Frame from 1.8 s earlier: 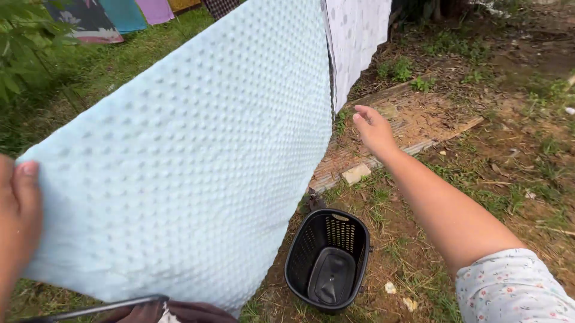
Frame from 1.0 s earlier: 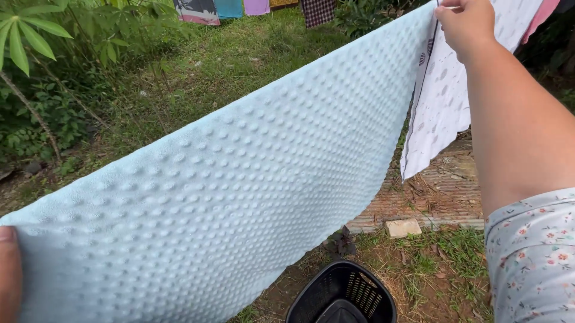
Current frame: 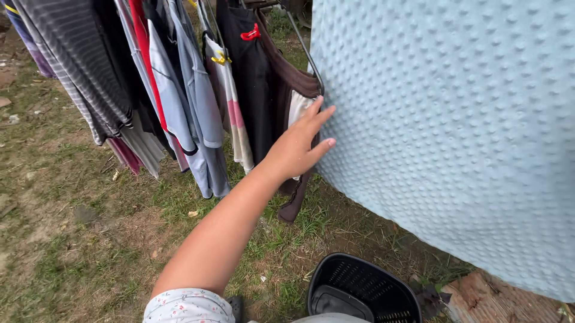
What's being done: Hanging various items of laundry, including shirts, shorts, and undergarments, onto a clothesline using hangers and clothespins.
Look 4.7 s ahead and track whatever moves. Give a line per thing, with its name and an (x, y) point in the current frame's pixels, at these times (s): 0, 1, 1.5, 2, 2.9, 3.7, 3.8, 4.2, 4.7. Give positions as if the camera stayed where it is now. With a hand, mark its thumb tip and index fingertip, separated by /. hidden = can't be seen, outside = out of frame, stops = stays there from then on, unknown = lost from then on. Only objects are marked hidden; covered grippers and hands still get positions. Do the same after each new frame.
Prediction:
brown and white garment on hanger: (296, 112) (334, 153) (278, 169) hidden hidden (110, 26) hidden hidden hidden
black shorts on hanger: (252, 81) (307, 109) (281, 92) (286, 45) (136, 37) (148, 20) (151, 4) outside (198, 158)
pink-striped shorts on hanger: (232, 112) (232, 112) (224, 124) (266, 142) hidden outside hidden hidden hidden
gray-blue T-shirt on hanger: (199, 99) (199, 99) (216, 100) (265, 93) (142, 49) outside outside (151, 14) (199, 168)
white jersey with black collar on hanger: (171, 99) (171, 99) (149, 96) (205, 107) (79, 48) outside outside (106, 5) (187, 180)
red shirt on hanger: (148, 72) (148, 72) (148, 72) (172, 88) (101, 46) (104, 3) outside (131, 18) (188, 169)
pale shirt with blue V-neck on pink hanger: (130, 54) (130, 54) (130, 54) (130, 54) (149, 66) (133, 22) outside (136, 23) (178, 156)
black T-shirt on hanger: (117, 63) (117, 63) (117, 63) (129, 104) (174, 104) (163, 73) (162, 62) (159, 59) (175, 159)
left hand: (332, 143)/(331, 109) (193, 48)/(186, 34) outside outside outside outside outside outside (205, 98)/(212, 92)
right hand: (527, 139)/(542, 118) (366, 50)/(360, 51) outside outside outside outside outside outside (196, 77)/(205, 80)

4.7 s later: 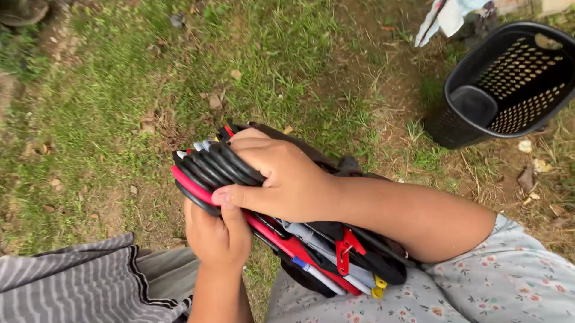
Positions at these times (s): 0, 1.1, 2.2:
gray-blue T-shirt on hanger: (323, 247) (392, 70) outside
red shirt on hanger: (310, 260) (360, 98) outside
pale shirt with blue V-neck on pink hanger: (319, 276) hidden outside
black T-shirt on hanger: (301, 276) outside outside
left hand: (231, 195)/(220, 178) outside outside
right hand: (223, 202)/(226, 186) outside outside

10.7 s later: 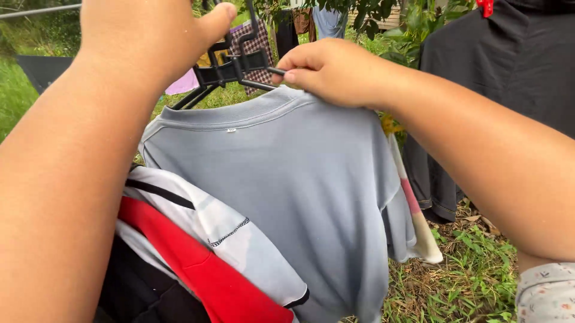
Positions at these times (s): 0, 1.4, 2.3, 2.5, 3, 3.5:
pink-striped shorts on hanger: (409, 193) (445, 119) (508, 51) stops
gray-blue T-shirt on hanger: (296, 197) (366, 116) (346, 157) (399, 144) (414, 121) (574, 27)
white jersey with black collar on hanger: (225, 238) (261, 189) (251, 199) (260, 187) (272, 171) hidden
red shirt on hanger: (202, 269) (198, 208) (205, 226) (209, 216) (209, 204) hidden
black T-shirt on hanger: (144, 292) hidden hidden hidden (158, 234) hidden
left hand: (225, 14)/(185, 6) (226, 21)/outside (179, 36)/(189, 19) (177, 37)/(186, 20) (170, 19)/outside unknown
right hand: (285, 80)/(277, 80) outside (374, 55)/(371, 38) (428, 30)/(424, 14) (447, 21)/(445, 7) (367, 10)/(368, 7)

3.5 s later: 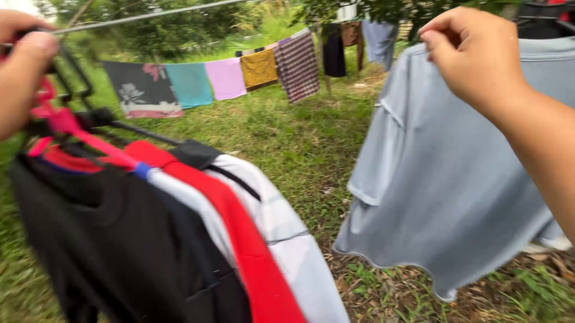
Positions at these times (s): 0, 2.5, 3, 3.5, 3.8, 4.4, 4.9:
red shirt on hanger: hidden (466, 301) (488, 225) (464, 227) outside stops
pale shirt with blue V-neck on pink hanger: hidden hidden (439, 189) (397, 217) (383, 206) (380, 211) (426, 209)
black T-shirt on hanger: hidden hidden (307, 216) (273, 228) (258, 228) (205, 224) (210, 216)
right hand: (430, 35)/(432, 32) (353, 105)/(347, 97) (449, 89)/(448, 96) (519, 80)/(514, 88) (420, 83)/(423, 68) (433, 90)/(426, 80) (513, 80)/(504, 68)

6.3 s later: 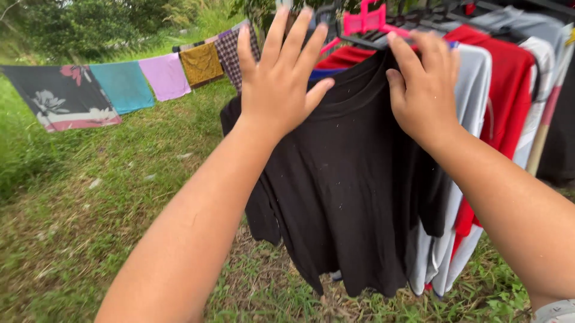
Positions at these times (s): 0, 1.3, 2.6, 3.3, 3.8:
black T-shirt on hanger: (341, 179) (313, 198) (299, 182) (291, 156) (287, 137)
left hand: (326, 80)/(314, 23) (284, 320)/(280, 310) (267, 242)/(248, 232) (339, 233)/(327, 199) (341, 161)/(354, 171)
right hand: (389, 78)/(388, 49) outside/(342, 322) (318, 250)/(308, 225) (382, 200)/(396, 171) (349, 181)/(315, 194)

